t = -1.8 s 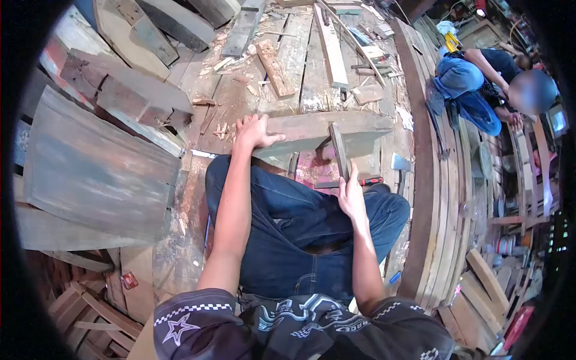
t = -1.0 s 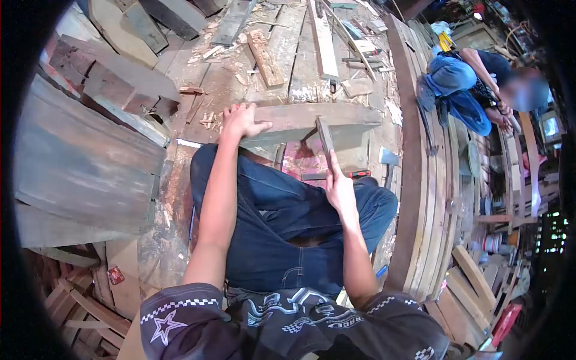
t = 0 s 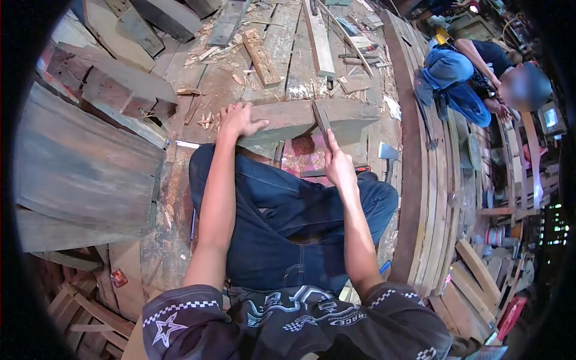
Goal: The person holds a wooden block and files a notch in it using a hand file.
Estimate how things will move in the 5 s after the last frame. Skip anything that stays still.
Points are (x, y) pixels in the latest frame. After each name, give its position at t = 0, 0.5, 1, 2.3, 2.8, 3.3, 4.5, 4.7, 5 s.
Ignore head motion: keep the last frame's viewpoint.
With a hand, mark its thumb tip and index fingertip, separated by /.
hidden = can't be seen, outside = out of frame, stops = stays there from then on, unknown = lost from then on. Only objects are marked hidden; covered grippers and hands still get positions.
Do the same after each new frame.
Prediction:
long flat hand file: (323, 127) (324, 127) (327, 137) (332, 141) (327, 131) (328, 137) stops
right hand: (328, 151)/(332, 129) (328, 154)/(333, 131) (331, 164)/(336, 142) (336, 170)/(342, 149) (333, 158)/(337, 138) (333, 166)/(338, 143) stops

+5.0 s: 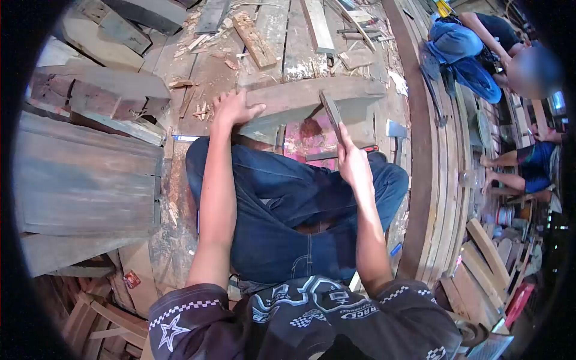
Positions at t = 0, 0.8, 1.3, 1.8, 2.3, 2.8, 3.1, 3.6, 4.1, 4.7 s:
long flat hand file: (333, 117) (332, 120) (331, 118) (331, 119) (329, 118) (344, 116) (352, 114) (337, 116) (337, 117) (347, 117)
right hand: (341, 147)/(344, 123) (337, 152)/(342, 128) (337, 150)/(342, 126) (338, 149)/(342, 126) (337, 151)/(341, 127) (347, 145)/(353, 122) (356, 141)/(361, 121) (343, 148)/(349, 125) (341, 149)/(350, 124) (351, 145)/(361, 139)

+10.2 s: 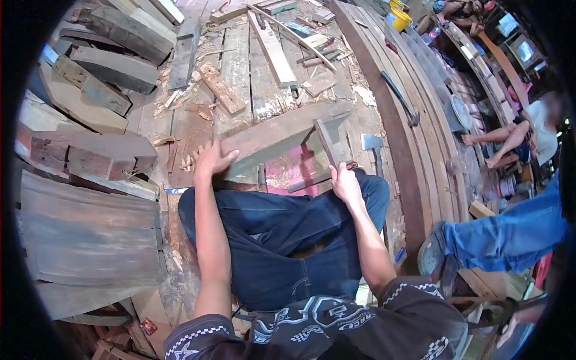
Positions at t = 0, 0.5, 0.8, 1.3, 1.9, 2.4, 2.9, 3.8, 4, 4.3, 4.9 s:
long flat hand file: (327, 144) (319, 145) (323, 143) (321, 141) (327, 137) (321, 132) (309, 136) (319, 134) (322, 132) (321, 132) (321, 123)
right hand: (331, 167)/(340, 171) (327, 169)/(336, 171) (331, 165)/(340, 166) (330, 164)/(339, 166) (329, 160)/(336, 169) (328, 155)/(336, 160) (319, 156)/(328, 155) (328, 152)/(323, 159) (333, 148)/(328, 154) (331, 149)/(326, 155) (324, 146)/(332, 148)

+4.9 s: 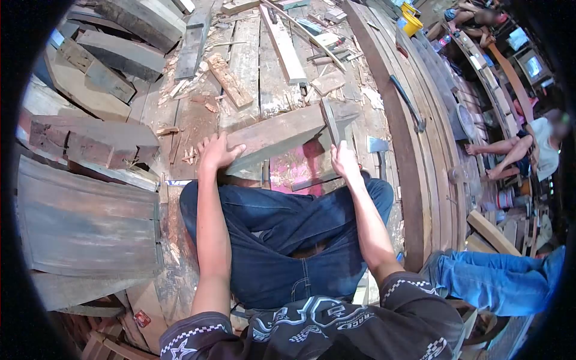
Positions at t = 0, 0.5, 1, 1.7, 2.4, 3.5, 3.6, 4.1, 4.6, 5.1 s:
long flat hand file: (330, 123) (318, 128) (315, 126) (303, 122) (299, 122) (294, 126) (298, 133) (294, 127) (297, 123) (302, 127)
right hand: (331, 147)/(339, 149) (326, 151)/(335, 151) (318, 150)/(328, 150) (311, 148)/(321, 149) (305, 146)/(316, 148) (301, 151)/(311, 153) (305, 160)/(315, 160) (301, 152)/(311, 154) (303, 148)/(313, 151) (307, 150)/(317, 152)

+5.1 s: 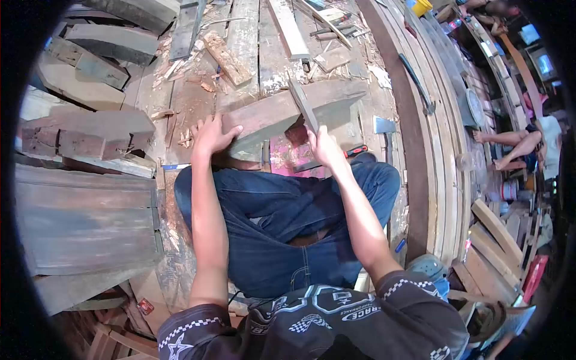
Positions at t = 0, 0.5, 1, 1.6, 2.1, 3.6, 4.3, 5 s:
long flat hand file: (304, 106) (309, 115) (313, 123) (316, 120) (319, 126) (316, 105) (325, 115) (328, 118)
right hand: (309, 131)/(320, 133) (315, 143)/(325, 143) (320, 152)/(330, 152) (321, 148)/(331, 149) (324, 154)/(333, 156) (321, 132)/(331, 135) (330, 142)/(339, 145) (332, 146)/(341, 147)

